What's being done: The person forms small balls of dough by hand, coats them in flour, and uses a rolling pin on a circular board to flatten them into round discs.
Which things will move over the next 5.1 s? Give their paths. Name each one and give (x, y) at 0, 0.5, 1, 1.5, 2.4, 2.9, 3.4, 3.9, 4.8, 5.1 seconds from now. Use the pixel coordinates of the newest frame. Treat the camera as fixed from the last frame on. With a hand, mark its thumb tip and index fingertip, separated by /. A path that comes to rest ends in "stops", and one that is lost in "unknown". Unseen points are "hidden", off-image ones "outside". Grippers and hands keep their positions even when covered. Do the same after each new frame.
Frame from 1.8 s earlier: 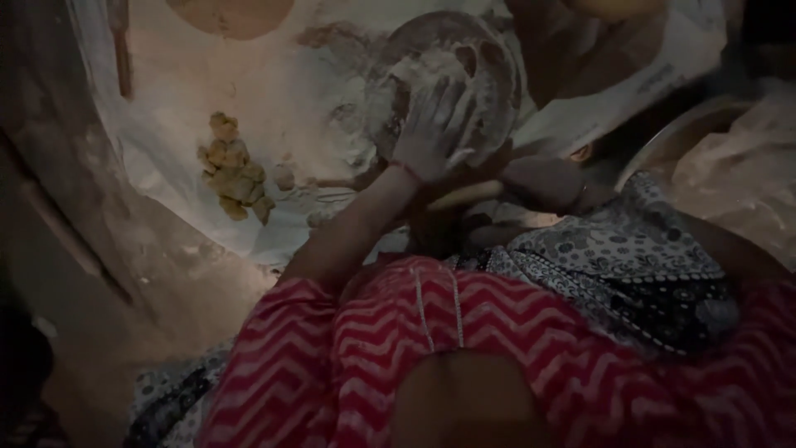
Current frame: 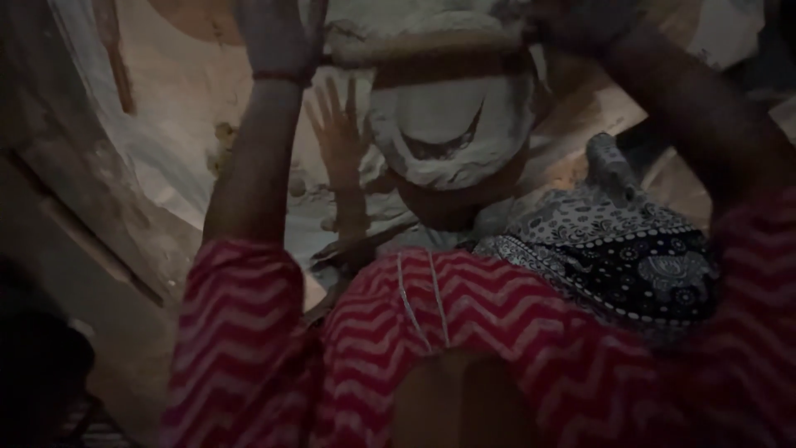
wooden rolling pin: (429, 47) (424, 34) (433, 70) (435, 162) (424, 220) (431, 199) (426, 91) (444, 184) (437, 161) (437, 46)
piece of dough: (438, 106) (438, 106) (438, 106) (448, 93) (426, 132) (427, 124) (425, 100) (436, 78) (423, 102) (423, 102)
left hand: (327, 25)/outside (326, 24)/outside (323, 44)/outside (424, 56)/(410, 30) (452, 169)/(465, 134) (434, 170)/(447, 129) (328, 44)/outside (468, 133)/(500, 78) (369, 158)/(355, 105) (337, 17)/outside
right hand: (516, 63)/(512, 7) (513, 162)/(512, 108) unknown

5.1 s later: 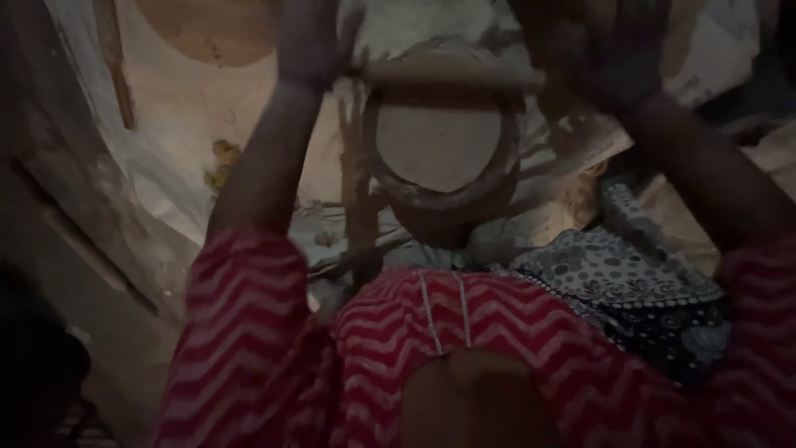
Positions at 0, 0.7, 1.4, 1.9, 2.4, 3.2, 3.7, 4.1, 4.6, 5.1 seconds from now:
wooden rolling pin: (451, 75) (427, 180) (444, 187) (435, 151) (430, 109) (448, 218) (434, 87) (438, 183) (446, 193) (449, 217)
piece of dough: (439, 128) (439, 128) (449, 145) (439, 142) (439, 142) (450, 141) (450, 136) stops
left hand: (361, 41)/outside (349, 167)/(334, 121) (411, 182)/(412, 148) (342, 143)/(328, 95) (354, 55)/(332, 14) (488, 149)/(480, 97) (336, 44)/outside (359, 190)/(352, 147) (392, 181)/(380, 131) (497, 142)/(481, 89)
right hand: (546, 82)/(558, 30) (518, 181)/(505, 146) (521, 192)/(514, 174) (522, 150)/(519, 117) (534, 91)/(544, 85) (520, 211)/(508, 196) (533, 75)/(545, 7) (531, 184)/(525, 165) (528, 203)/(524, 189) (521, 207)/(515, 198)

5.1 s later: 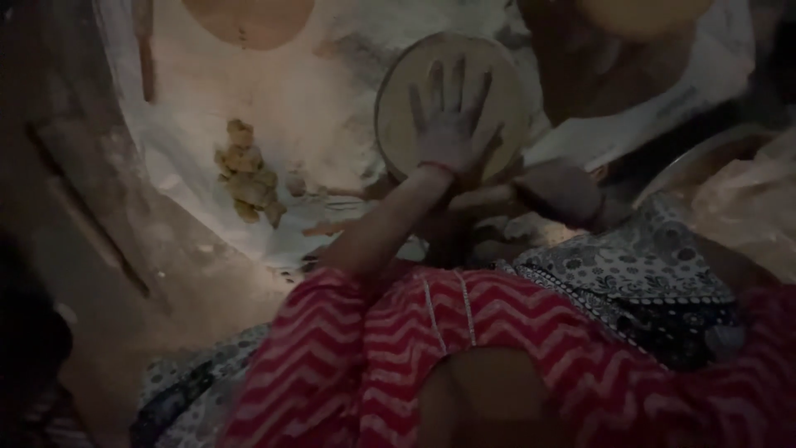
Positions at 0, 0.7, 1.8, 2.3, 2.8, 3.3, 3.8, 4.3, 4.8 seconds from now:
wooden rolling pin: (448, 204) (437, 164) (437, 195) (445, 188) (445, 188) (445, 188) (445, 188) (445, 188) hidden
piece of dough: (451, 107) (453, 99) (442, 99) (449, 96) (494, 41) outside outside outside outside
piece of dough: (296, 184) (296, 184) (296, 184) (296, 184) (296, 184) (296, 184) (296, 184) (296, 184) (282, 173)
left hand: (501, 124)/(488, 68) (350, 177)/(344, 129) (380, 84)/(371, 50) (394, 102)/(385, 80) (434, 86)/(426, 61) (429, 104)/(420, 56) (430, 102)/(418, 51) (427, 101)/(419, 51) (415, 114)/(406, 82)
right hand: (522, 193)/(516, 183) (521, 165)/(524, 148) (512, 171)/(507, 164) (440, 139)/(432, 108) (479, 72)/(472, 29) outside outside outside (467, 83)/(449, 32)

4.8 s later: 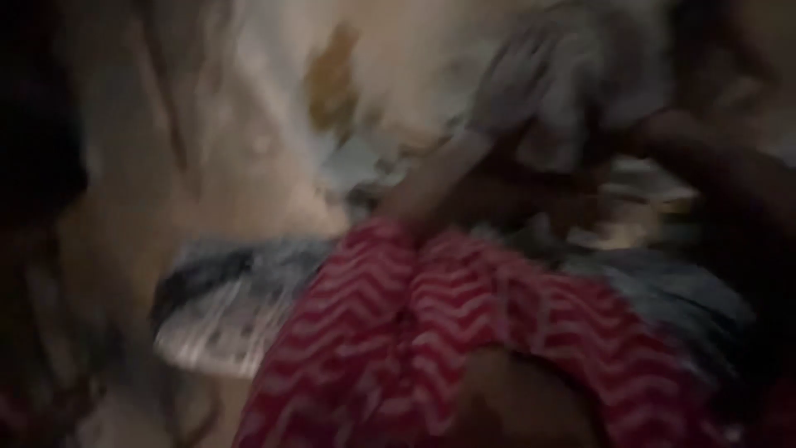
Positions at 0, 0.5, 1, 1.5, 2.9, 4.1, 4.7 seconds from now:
wooden rolling pin: hidden hidden hidden hidden hidden (518, 184) (497, 189)
piece of dough: (358, 107) (361, 98) (479, 69) (458, 65) (464, 58) (470, 38) (521, 70)
left hand: (516, 103)/(520, 70) (366, 101)/(362, 95) (463, 60)/(473, 50) (464, 45)/(488, 17) (462, 35)/(481, 10) (487, 60)/(478, 24) (536, 76)/(546, 43)
right hand: (574, 91)/(579, 36) (576, 100)/(572, 35) (458, 65)/(465, 17) (425, 85)/(413, 22) (443, 68)/(436, 21) (593, 182)/(590, 167) (568, 200)/(576, 190)

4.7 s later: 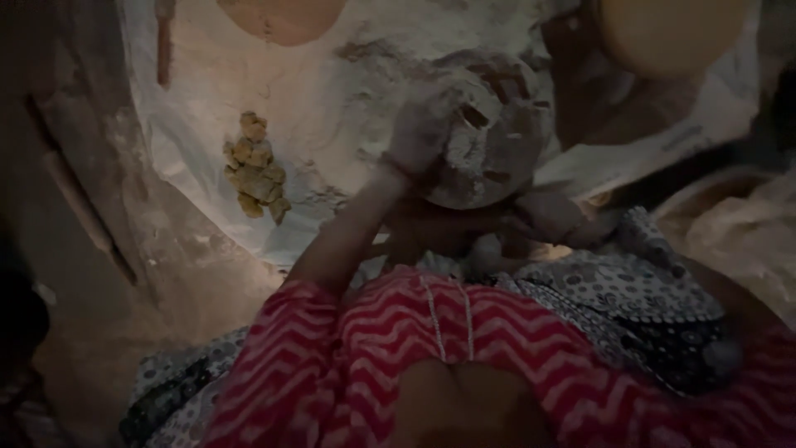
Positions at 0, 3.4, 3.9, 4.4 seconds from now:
wooden rolling pin: (448, 221) hidden (455, 88) (474, 89)
piece of dough: (435, 115) (455, 133) stops

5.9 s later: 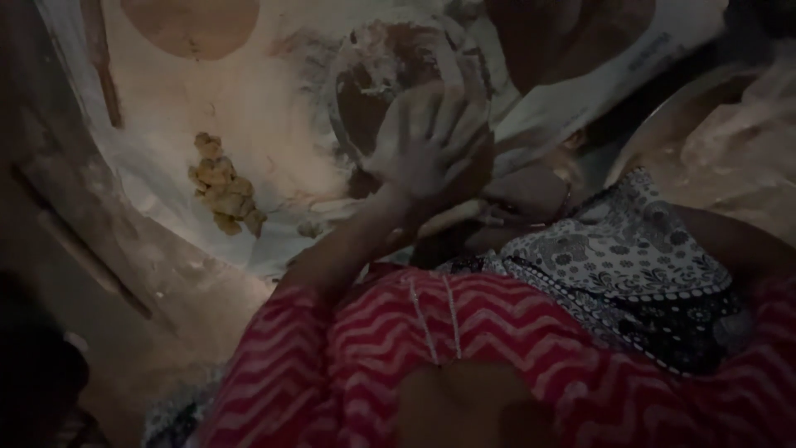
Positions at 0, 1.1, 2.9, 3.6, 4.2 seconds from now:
wooden rolling pin: (425, 228) (408, 71) (423, 47) (433, 167) (440, 183)
piece of dough: (429, 128) (405, 116) (405, 116) (405, 116) (414, 136)
left hand: (467, 158)/(475, 115) (289, 18)/outside (310, 9)/outside (355, 177)/(333, 137) (456, 143)/(442, 100)
right hand: (490, 203)/(489, 191) (503, 51)/outside (534, 15)/outside (520, 152)/(511, 111) (520, 165)/(510, 149)

